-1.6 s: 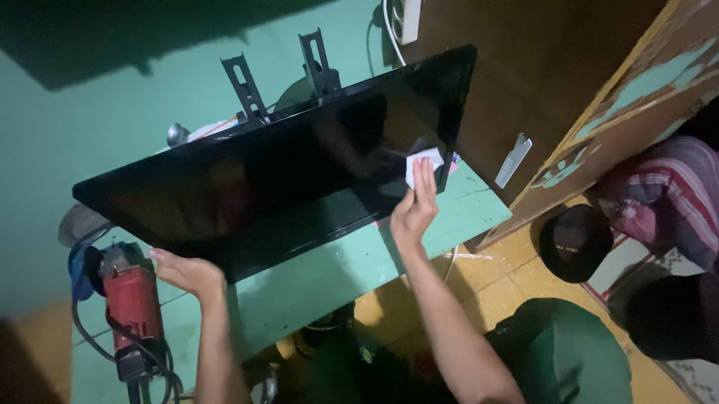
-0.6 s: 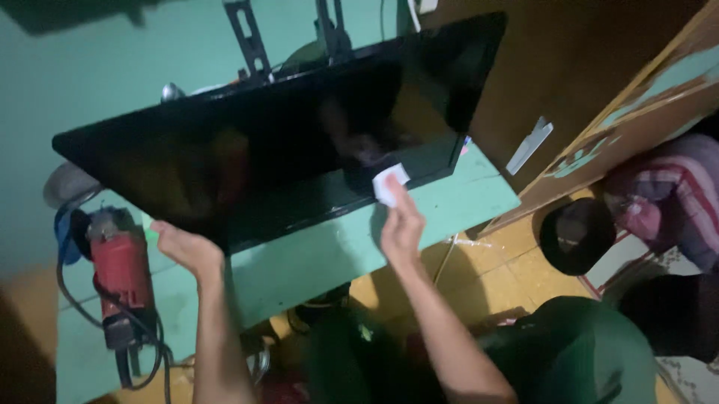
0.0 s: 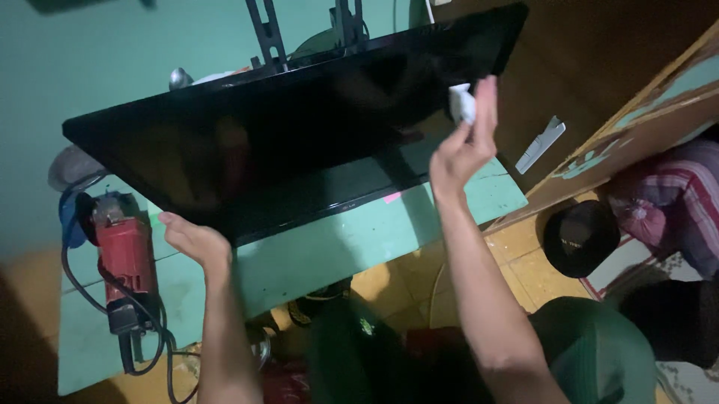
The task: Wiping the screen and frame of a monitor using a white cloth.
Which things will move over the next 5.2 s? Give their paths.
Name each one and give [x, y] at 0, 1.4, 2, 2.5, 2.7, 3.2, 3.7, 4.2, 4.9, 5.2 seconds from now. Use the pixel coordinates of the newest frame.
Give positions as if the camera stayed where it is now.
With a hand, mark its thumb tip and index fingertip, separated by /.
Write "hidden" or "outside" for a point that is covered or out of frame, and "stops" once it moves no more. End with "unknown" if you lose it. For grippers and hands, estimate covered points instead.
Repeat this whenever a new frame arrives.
white cloth: [463, 104] [383, 140] [477, 62] [323, 174] [313, 205] [522, 45] [452, 131] [519, 53] [430, 161] [498, 85]
left hand: [163, 215]/[190, 227] [178, 226]/[188, 220] [181, 228]/[193, 222] [183, 228]/[192, 221] [178, 228]/[188, 221] [196, 228]/[185, 223] [185, 229]/[193, 222] [185, 231]/[193, 227] [186, 232]/[181, 228] [179, 232]/[193, 227]
right hand: [468, 118]/[484, 79] [384, 165]/[377, 135] [465, 100]/[488, 61] [319, 205]/[335, 160] [324, 211]/[305, 206] [504, 87]/[534, 45] [444, 160]/[452, 124] [497, 93]/[527, 50] [435, 184]/[434, 153] [484, 108]/[501, 71]

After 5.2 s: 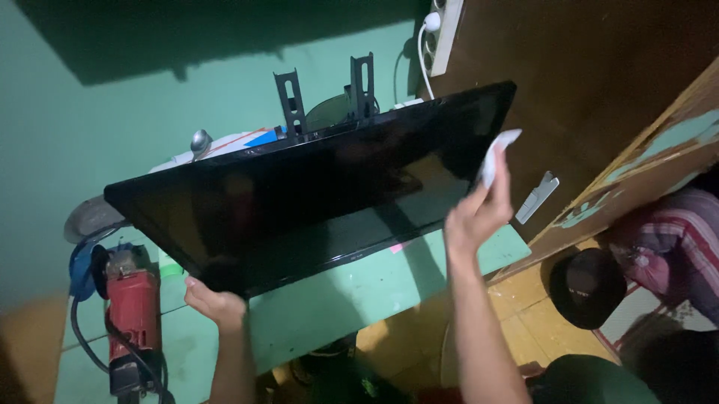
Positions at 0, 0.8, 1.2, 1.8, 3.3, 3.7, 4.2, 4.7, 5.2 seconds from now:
white cloth: [497, 154] [428, 220] [441, 93] [497, 91] [452, 100] [453, 99] [451, 99] [447, 99] [477, 90]
left hand: [191, 281]/[204, 275] [192, 277]/[198, 271] [189, 276]/[208, 272] [188, 276]/[211, 274] [545, 315]/[522, 258] [570, 351]/[557, 328] [563, 338]/[541, 286] [288, 159]/[272, 148] [229, 147]/[227, 156]
right hand: [485, 172]/[498, 143] [428, 238]/[428, 218] [453, 126]/[454, 90] [500, 104]/[493, 81] [450, 120]/[441, 93] [450, 120]/[440, 95] [448, 121]/[438, 95] [450, 123]/[439, 93] [478, 109]/[467, 86]

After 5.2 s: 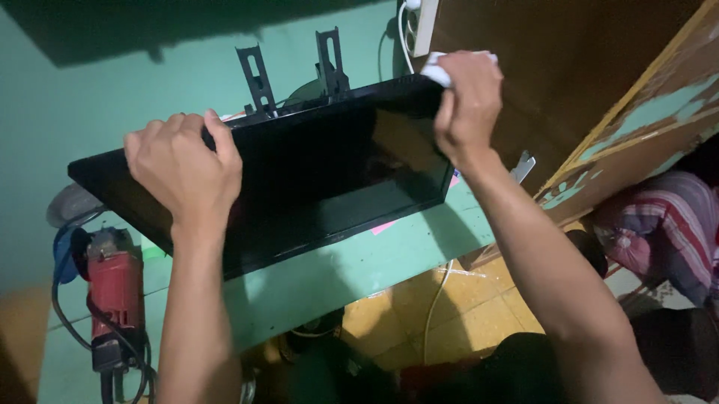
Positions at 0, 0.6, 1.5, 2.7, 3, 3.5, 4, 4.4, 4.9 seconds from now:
white cloth: [452, 67] [378, 84] [378, 83] [426, 85] [387, 95] [351, 99] [340, 112] [260, 137] [262, 143]
black flat-screen monitor: [292, 172] [292, 170] [294, 169] [308, 173] [309, 172] [306, 174] [311, 177] [317, 179] [328, 181]
left hand: [206, 124]/[205, 135] [205, 122]/[206, 133] [205, 123]/[206, 129] [406, 104]/[414, 76] [368, 114]/[370, 84] [318, 101]/[329, 69] [317, 130]/[325, 98] [247, 162]/[245, 125] [259, 162]/[247, 129]
right hand: [453, 86]/[441, 62] [392, 112]/[372, 83] [389, 110]/[368, 83] [446, 77]/[438, 60] [436, 75]/[426, 70] [428, 81]/[420, 86] [428, 86]/[420, 91] [427, 93]/[426, 97] [432, 103]/[431, 104]

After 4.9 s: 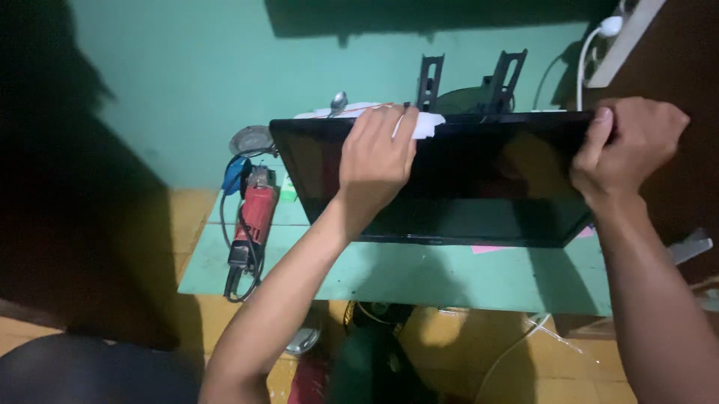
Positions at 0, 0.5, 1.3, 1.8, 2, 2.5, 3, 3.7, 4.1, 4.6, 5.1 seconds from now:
white cloth: [418, 123] [312, 121] [386, 115] [316, 116] [384, 118] [344, 124] [416, 117] [318, 113] [413, 111] [356, 112] [373, 111]
left hand: [409, 139]/[410, 108] [306, 133]/[308, 112] [378, 124]/[379, 105] [315, 121]/[312, 111] [375, 129]/[377, 105] [333, 142]/[332, 107] [401, 128]/[402, 99] [309, 124]/[307, 97] [398, 123]/[397, 95] [342, 123]/[346, 98] [363, 125]/[366, 100]
right hand: [605, 131]/[602, 133] [598, 131]/[600, 132] [596, 126]/[596, 131] [593, 126]/[592, 127] [594, 128]/[593, 132] [597, 114]/[598, 111] [590, 111]/[585, 111] [590, 122]/[588, 122] [589, 122]/[588, 124] [580, 125]/[592, 125] [577, 122]/[590, 123]

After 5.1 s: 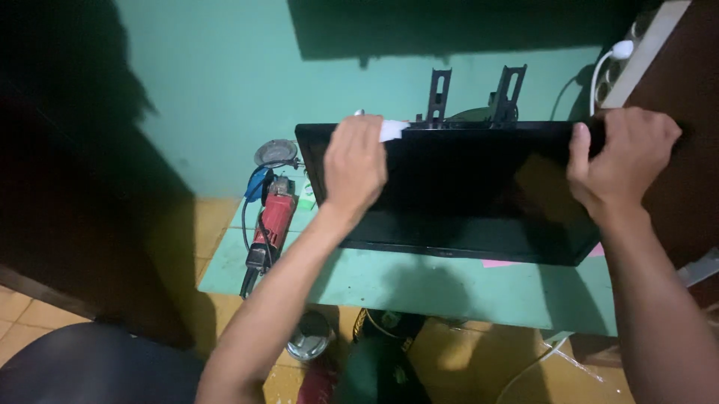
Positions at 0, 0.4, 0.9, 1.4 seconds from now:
white cloth: [388, 129] [432, 128] [353, 123] [431, 124]
left hand: [378, 141]/[381, 118] [416, 141]/[421, 113] [350, 130]/[352, 120] [424, 137]/[424, 117]

